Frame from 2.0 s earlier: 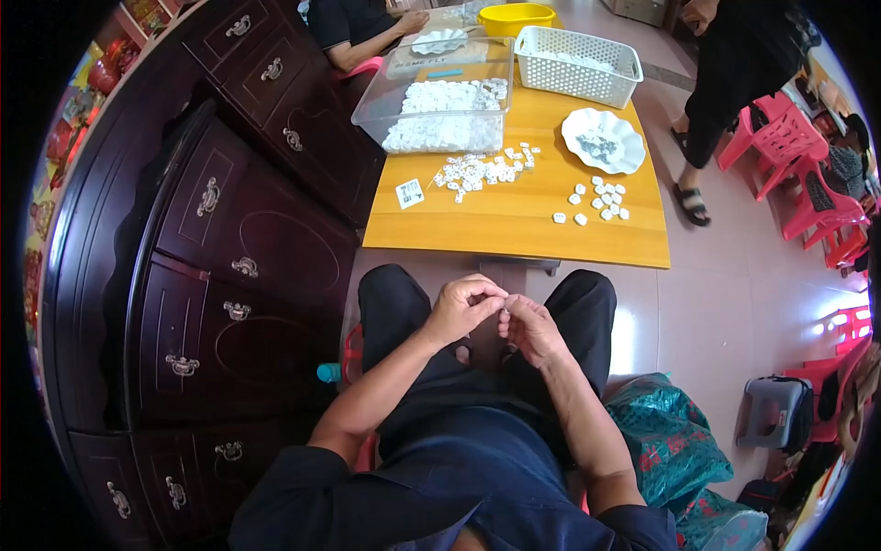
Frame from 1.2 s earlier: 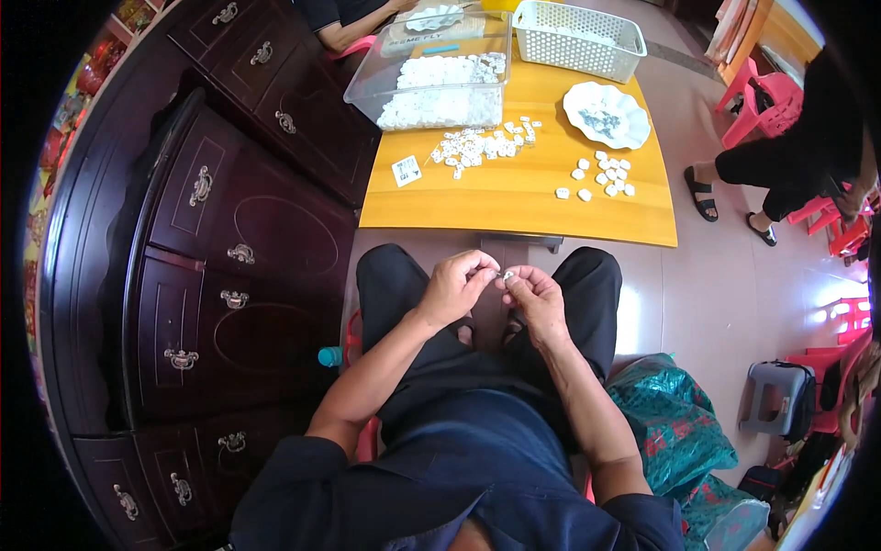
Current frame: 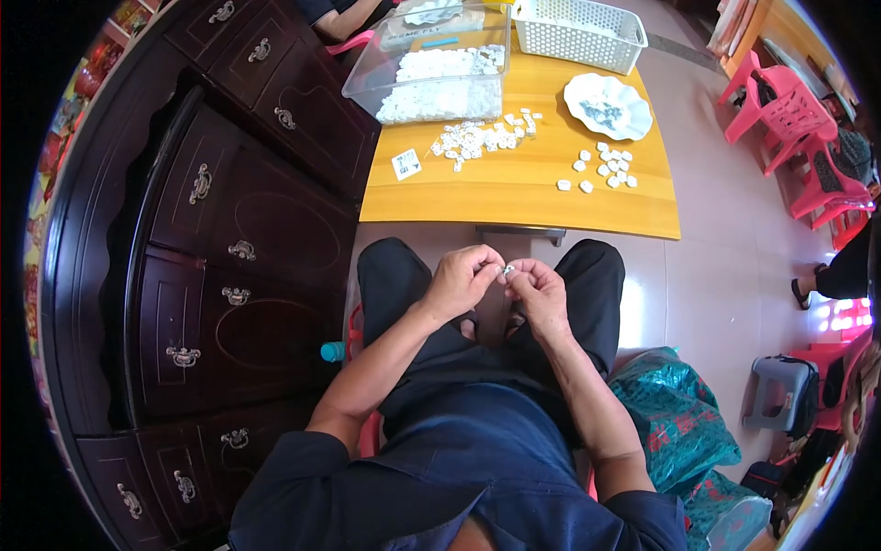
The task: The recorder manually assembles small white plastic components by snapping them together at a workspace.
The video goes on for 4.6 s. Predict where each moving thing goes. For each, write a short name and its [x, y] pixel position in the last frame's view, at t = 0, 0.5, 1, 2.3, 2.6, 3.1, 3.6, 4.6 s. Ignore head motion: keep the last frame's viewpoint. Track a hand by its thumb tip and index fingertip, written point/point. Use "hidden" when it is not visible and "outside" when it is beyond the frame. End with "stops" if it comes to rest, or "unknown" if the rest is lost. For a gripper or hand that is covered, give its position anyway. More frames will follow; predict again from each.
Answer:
small white plastic cover: hidden hidden hidden [479, 229] [488, 256] [497, 267] [498, 266] [513, 265]
left hand: [496, 266]/[498, 266] [499, 266]/[501, 264] [452, 172]/[454, 158] [479, 233]/[484, 225] [486, 256]/[491, 249] [497, 273]/[504, 261] [495, 274]/[502, 259] [515, 279]/[515, 249]

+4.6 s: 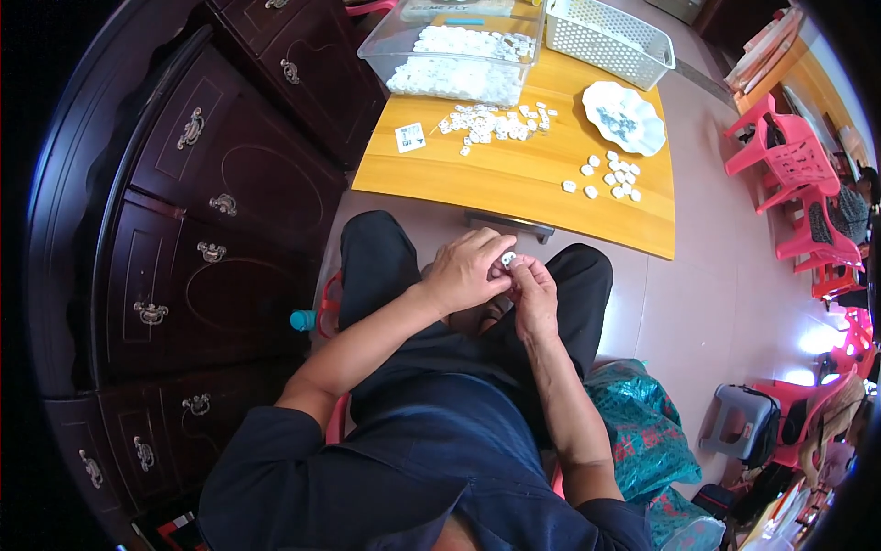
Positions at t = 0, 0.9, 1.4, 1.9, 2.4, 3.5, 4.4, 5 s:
small white plastic base piece: [511, 262] [510, 264] [516, 249] [553, 185] stops
small white plastic cover: [507, 258] [506, 262] [514, 249] [552, 185] hidden hidden hidden hidden
left hand: [507, 272]/[511, 242] [505, 268]/[514, 253] [513, 253]/[512, 241] [548, 185]/[548, 170] [523, 155]/[528, 136] [509, 188]/[503, 188] [466, 153]/[464, 153] [498, 200]/[495, 199]

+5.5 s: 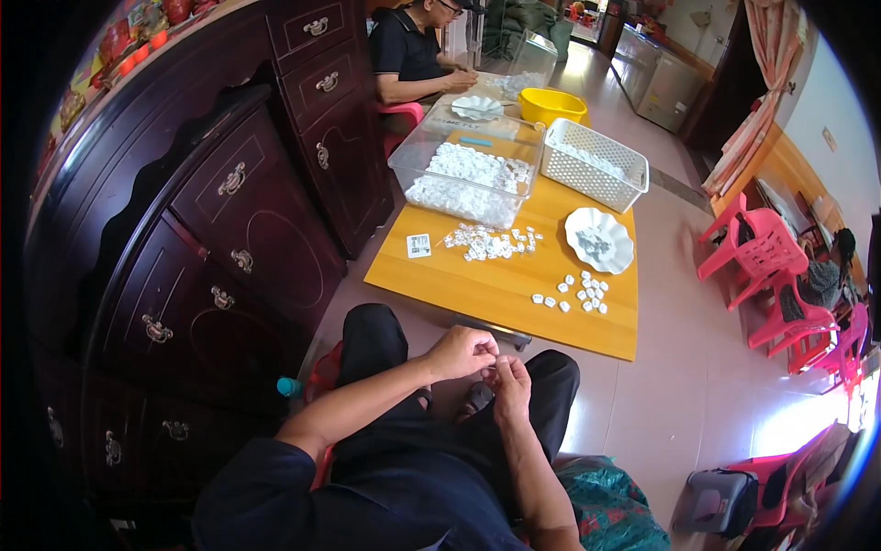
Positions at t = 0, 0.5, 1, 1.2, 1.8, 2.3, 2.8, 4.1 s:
small white plastic base piece: [496, 358] [493, 354] [485, 354] [481, 354] [470, 354] stops
left hand: [493, 356]/[492, 353] [493, 353]/[491, 353] [487, 362]/[485, 362] [473, 360]/[473, 358] [470, 348]/[468, 348] [471, 352]/[469, 354] [466, 346]/[463, 349] [470, 344]/[468, 347]
right hand: [502, 357]/[496, 359] [492, 359]/[484, 360] [488, 363]/[481, 365] [474, 360]/[466, 359] [475, 348]/[466, 354] [475, 352]/[471, 353] [473, 353]/[472, 349] [482, 356]/[483, 353]

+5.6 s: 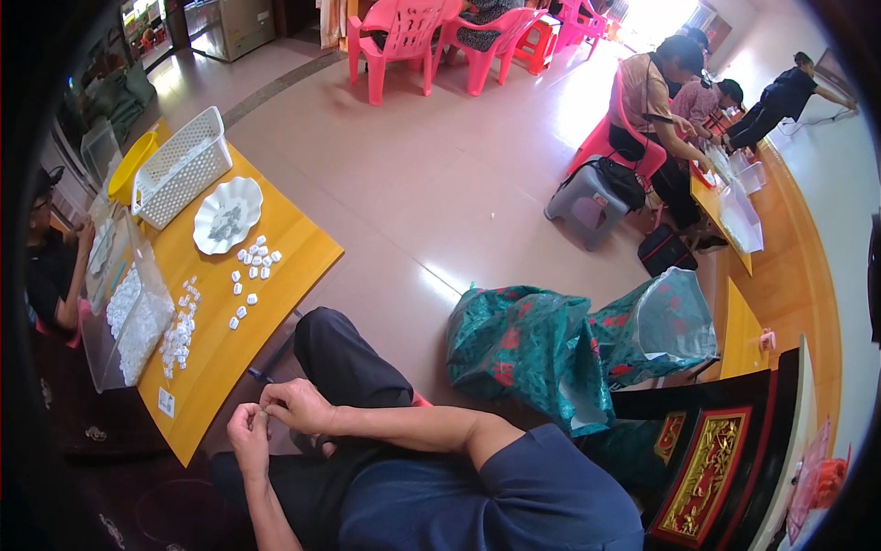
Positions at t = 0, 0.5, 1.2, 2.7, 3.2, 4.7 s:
rounded square white plastic component: hidden hidden hidden [187, 366] [206, 348] [206, 348]
left hand: [262, 410]/[263, 414] [260, 400]/[259, 390] [199, 383]/[193, 376] [211, 352]/[209, 355] [217, 348]/[212, 339] [255, 407]/[248, 395]

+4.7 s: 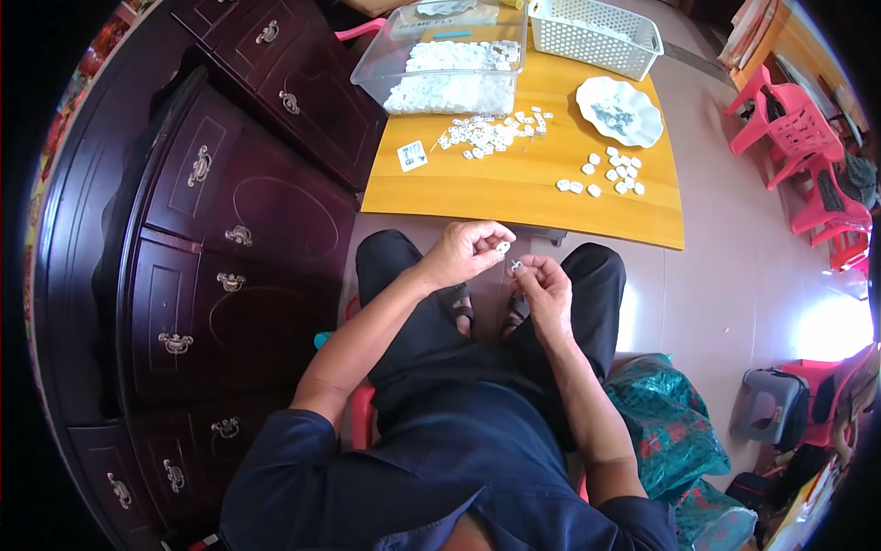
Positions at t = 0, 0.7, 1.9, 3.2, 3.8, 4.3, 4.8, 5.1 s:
small white plastic base piece: hidden [515, 267] [544, 259] [542, 257] [540, 257] [535, 259] [511, 270] [510, 273]
small white plastic cover: [502, 247] [509, 258] [542, 292] [533, 294] hidden hidden [494, 261] [498, 263]
left hand: [502, 253]/[509, 240] [506, 265]/[517, 251] [539, 294]/[543, 289] [531, 299]/[536, 288] [537, 307]/[536, 300] [530, 305]/[533, 296] [494, 262]/[497, 252] [496, 266]/[500, 254]

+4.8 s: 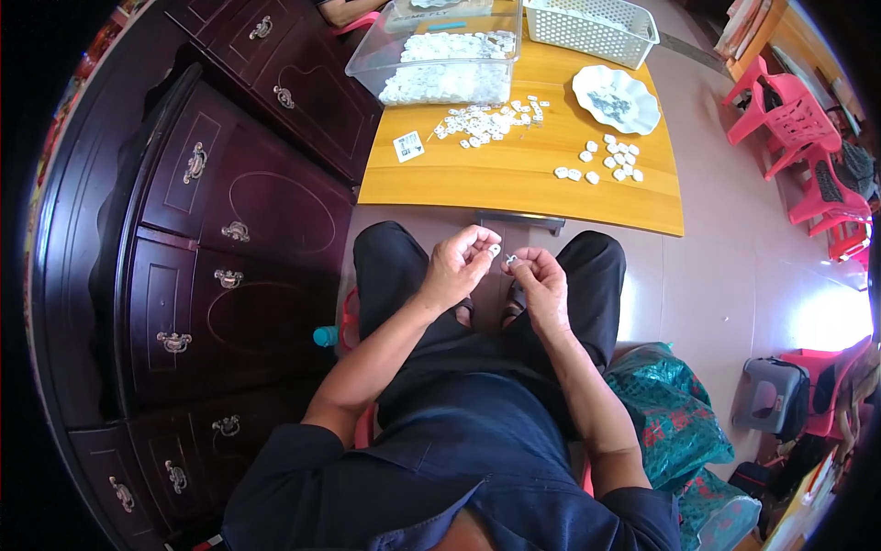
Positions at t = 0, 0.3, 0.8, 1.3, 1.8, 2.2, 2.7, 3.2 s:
small white plastic cover: [493, 249] [497, 252] [504, 256] [509, 255] [512, 257] [517, 259] [516, 259] [524, 254]
left hand: [493, 250]/[496, 241] [496, 255]/[499, 243] [500, 258]/[505, 248] [507, 261]/[513, 250] [512, 265]/[521, 246] [518, 268]/[521, 246] [520, 266]/[522, 250] [525, 262]/[528, 244]
right hand: [515, 261]/[515, 256] [513, 264]/[512, 260] [512, 265]/[511, 259] [516, 261]/[508, 258] [525, 255]/[514, 255] [529, 255]/[518, 257] [527, 257]/[517, 258] [535, 252]/[523, 255]

